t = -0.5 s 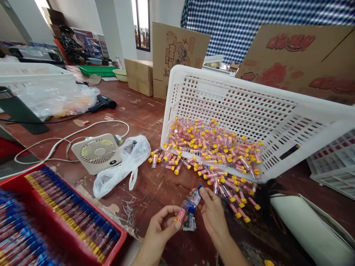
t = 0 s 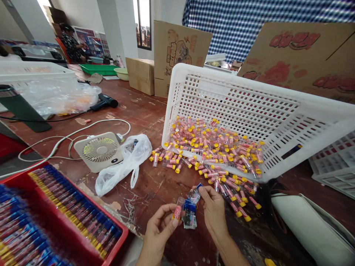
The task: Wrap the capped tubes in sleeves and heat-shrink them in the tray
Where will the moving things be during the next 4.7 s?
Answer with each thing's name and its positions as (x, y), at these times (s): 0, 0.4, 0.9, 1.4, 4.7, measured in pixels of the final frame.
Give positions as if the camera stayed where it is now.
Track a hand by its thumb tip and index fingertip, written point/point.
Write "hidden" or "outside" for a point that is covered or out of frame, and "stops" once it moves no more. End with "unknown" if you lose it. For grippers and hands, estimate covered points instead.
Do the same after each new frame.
blue-topped clear shrink sleeve: (195, 194) (190, 200) (192, 195) (187, 197) hidden
left hand: (180, 218)/(180, 209) (183, 213)/(187, 206) (178, 216)/(179, 208) (177, 216)/(177, 208) unknown
right hand: (200, 188)/(198, 191) (191, 194)/(191, 195) (198, 187)/(197, 190) (192, 189)/(193, 197) (190, 196)/(194, 206)

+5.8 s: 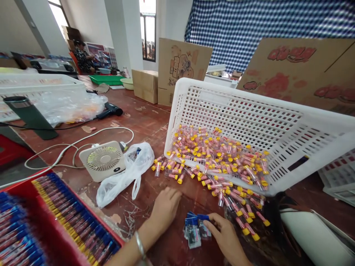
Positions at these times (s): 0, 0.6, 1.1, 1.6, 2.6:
pink tube with yellow cap: hidden (185, 191) (188, 223) (181, 221) (182, 217)
blue-topped clear shrink sleeve: (204, 225) (208, 209) (196, 208) (197, 206) (185, 212)
left hand: (180, 200)/(183, 199) (181, 194)/(184, 190) (188, 229)/(189, 221) (180, 228)/(180, 219) (181, 230)/(179, 215)
right hand: (204, 220)/(206, 229) (208, 208)/(206, 211) (197, 204)/(195, 205) (199, 201)/(199, 202) (183, 213)/(179, 208)

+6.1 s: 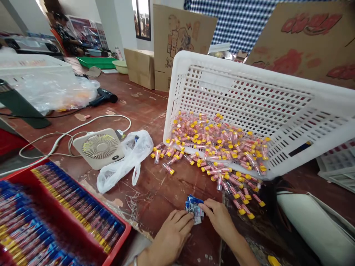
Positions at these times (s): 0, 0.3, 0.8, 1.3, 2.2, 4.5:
pink tube with yellow cap: (168, 168) (167, 167) (170, 185) (181, 209) (178, 203) hidden
blue-topped clear shrink sleeve: (199, 208) (207, 202) (205, 193) (196, 193) (179, 201) hidden
left hand: (192, 233)/(199, 224) (170, 179)/(177, 175) (172, 190)/(169, 184) (184, 221)/(182, 209) (175, 212)/(175, 205) (47, 224)/(47, 213)
right hand: (200, 203)/(206, 217) (209, 199)/(207, 200) (207, 188)/(207, 191) (199, 188)/(198, 189) (179, 204)/(178, 198) (191, 194)/(194, 200)

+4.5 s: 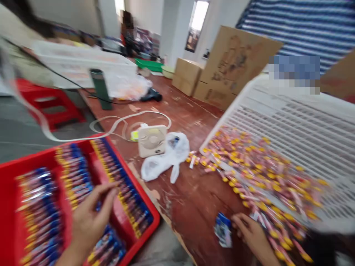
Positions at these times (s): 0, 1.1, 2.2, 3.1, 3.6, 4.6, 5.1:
pink tube with yellow cap: hidden (213, 160) (234, 223) (234, 217) (229, 215) (53, 184) (23, 184)
blue-topped clear shrink sleeve: hidden (253, 228) (252, 215) (238, 213) (232, 213) (61, 179) (29, 180)
left hand: (119, 191)/(119, 182) (218, 169)/(219, 168) (241, 235)/(233, 221) (240, 229)/(233, 214) (232, 221)/(224, 215) (60, 185)/(62, 182) (24, 182)/(18, 183)
right hand: (231, 213)/(231, 221) (256, 224)/(247, 224) (259, 211)/(251, 209) (237, 213)/(229, 206) (229, 216)/(222, 208) unknown

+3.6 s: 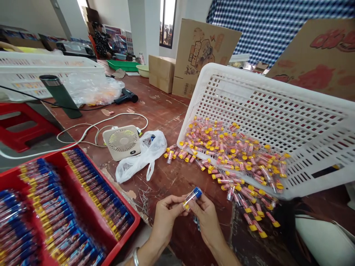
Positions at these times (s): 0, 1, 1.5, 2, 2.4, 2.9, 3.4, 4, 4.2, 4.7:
pink tube with yellow cap: (190, 199) outside outside hidden hidden hidden hidden hidden hidden hidden
blue-topped clear shrink sleeve: (193, 197) outside outside hidden hidden hidden hidden hidden hidden hidden
pink tube with yellow cap: hidden hidden hidden hidden hidden hidden (173, 149) (198, 213) (197, 212) (198, 210)
blue-topped clear shrink sleeve: hidden hidden hidden hidden (205, 214) (213, 215) (221, 215) (212, 196) (210, 198) (206, 197)
left hand: (191, 205)/(187, 201) outside/(2, 204) outside unknown

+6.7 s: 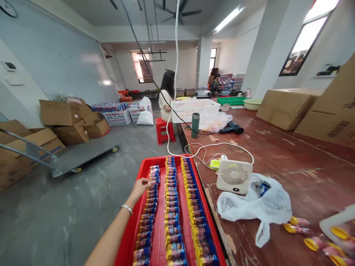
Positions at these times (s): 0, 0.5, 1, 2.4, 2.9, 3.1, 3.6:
left hand: (153, 177)/(153, 177) (151, 182)/(149, 180) outside outside unknown

